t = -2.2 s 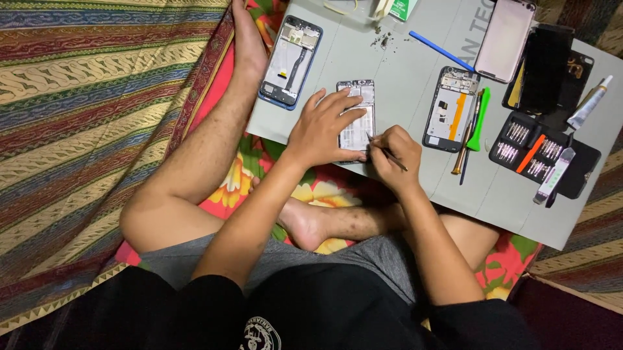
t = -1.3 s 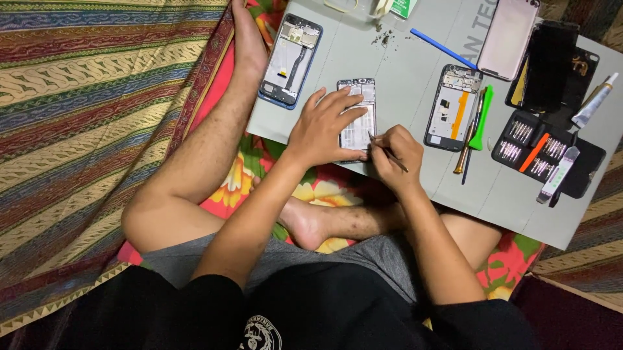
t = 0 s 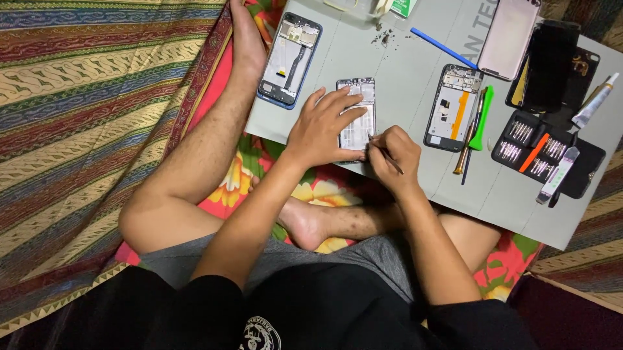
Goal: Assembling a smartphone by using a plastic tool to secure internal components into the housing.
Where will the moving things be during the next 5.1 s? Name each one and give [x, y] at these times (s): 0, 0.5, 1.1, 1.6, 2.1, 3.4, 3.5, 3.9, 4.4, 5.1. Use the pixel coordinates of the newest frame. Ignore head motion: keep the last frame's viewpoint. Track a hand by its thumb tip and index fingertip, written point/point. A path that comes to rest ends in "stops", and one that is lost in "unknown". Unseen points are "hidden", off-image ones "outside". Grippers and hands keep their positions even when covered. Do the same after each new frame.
curved metal tweezers: [386, 157] [388, 154] [385, 157] [387, 154] [404, 148] [390, 144] [386, 145] [411, 137] [402, 137] [397, 105]
right hand: [373, 139]/[376, 148] [376, 138]/[377, 146] [373, 138]/[376, 148] [374, 143]/[378, 148] [388, 137]/[394, 140] [366, 137]/[372, 132] [363, 139]/[369, 132] [393, 125]/[395, 121] [389, 127]/[392, 116] [372, 124]/[388, 96]

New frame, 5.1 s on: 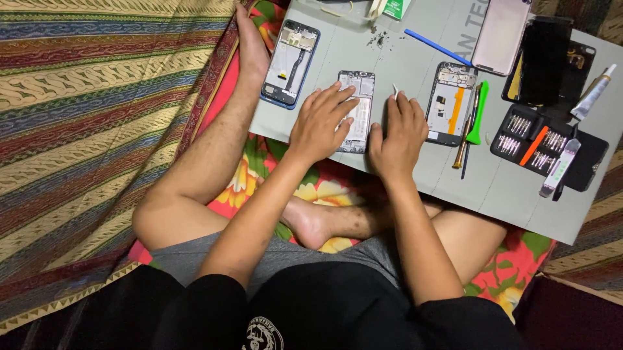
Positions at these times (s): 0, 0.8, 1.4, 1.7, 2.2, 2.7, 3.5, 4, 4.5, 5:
green plastic pry tool: [480, 113] [483, 113] [432, 139] [387, 134] [393, 129] [393, 127] [403, 131] [376, 153] [371, 147] [370, 145]
right hand: [375, 126]/[390, 99] [479, 127]/[488, 127] [416, 139]/[425, 132] [380, 131]/[383, 133] [383, 131]/[386, 133] [385, 127]/[383, 131] [413, 167]/[405, 111] [381, 162]/[382, 142] [377, 158]/[378, 145] [375, 155]/[377, 143]

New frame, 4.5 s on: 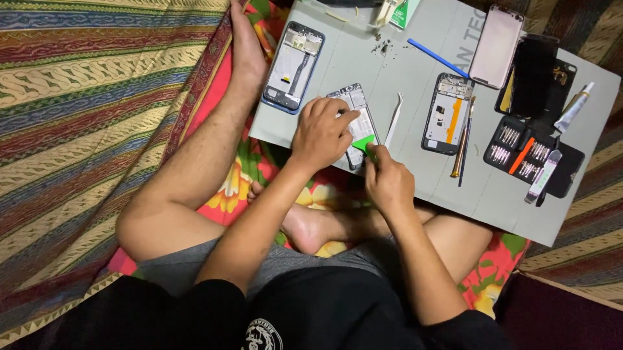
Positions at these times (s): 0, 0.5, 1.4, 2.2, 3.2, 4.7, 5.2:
green plastic pry tool: [370, 152] [369, 149] [367, 151] [366, 151] [363, 146] [362, 140] [360, 137]
right hand: [371, 162]/[372, 149] [370, 158]/[371, 147] [373, 162]/[374, 151] [374, 160]/[373, 151] [367, 155]/[367, 145] [366, 150]/[368, 143] [361, 146]/[362, 142]

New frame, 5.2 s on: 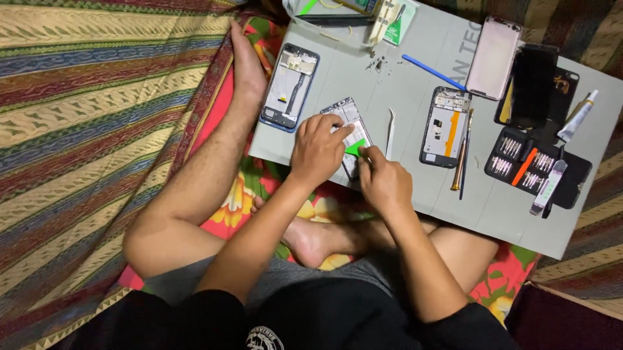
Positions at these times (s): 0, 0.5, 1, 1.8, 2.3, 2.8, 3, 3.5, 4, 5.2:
left hand: [235, 25]/[273, 26] [230, 24]/[269, 21] [233, 23]/[270, 18] [230, 23]/[267, 17] [232, 24]/[270, 18] [231, 23]/[271, 24] [227, 22]/[267, 22] [230, 22]/[270, 20] [337, 133]/[352, 125] [337, 135]/[352, 125]
right hand: [361, 161]/[363, 156] [365, 165]/[367, 155] [362, 161]/[364, 152] [364, 167]/[365, 158] [368, 180]/[366, 153] [361, 166]/[363, 149] [363, 173]/[365, 157] [362, 170]/[365, 155] [360, 165]/[361, 150] [359, 164]/[360, 150]

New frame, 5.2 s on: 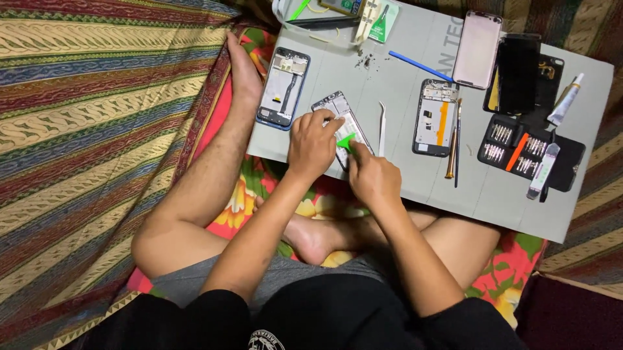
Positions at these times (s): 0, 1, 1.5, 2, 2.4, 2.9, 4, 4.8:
green plastic pry tool: [349, 147] [405, 147] [374, 161] stops
right hand: [354, 158]/[354, 146] [396, 153]/[393, 147] [363, 155]/[368, 157] [365, 154]/[368, 157] stops

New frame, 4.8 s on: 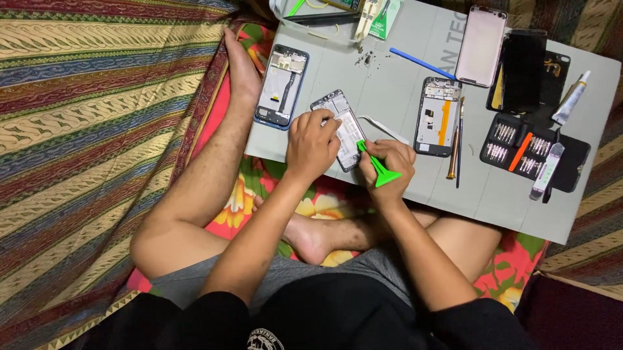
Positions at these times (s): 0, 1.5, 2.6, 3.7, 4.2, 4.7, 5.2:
green plastic pry tool: [375, 163] [374, 164] [375, 164] [306, 199] [309, 178] [300, 182] [303, 185]
left hand: [331, 132]/[339, 124] [332, 132]/[340, 124] [333, 132]/[340, 125] [309, 99]/[320, 90] [337, 135]/[341, 125] [340, 148]/[353, 123] [307, 116]/[323, 103]
right hand: [364, 150]/[367, 152] [363, 150]/[365, 155] [362, 148]/[365, 152] [299, 183]/[305, 180] [296, 179]/[308, 176] [290, 182]/[299, 180] [292, 177]/[301, 176]

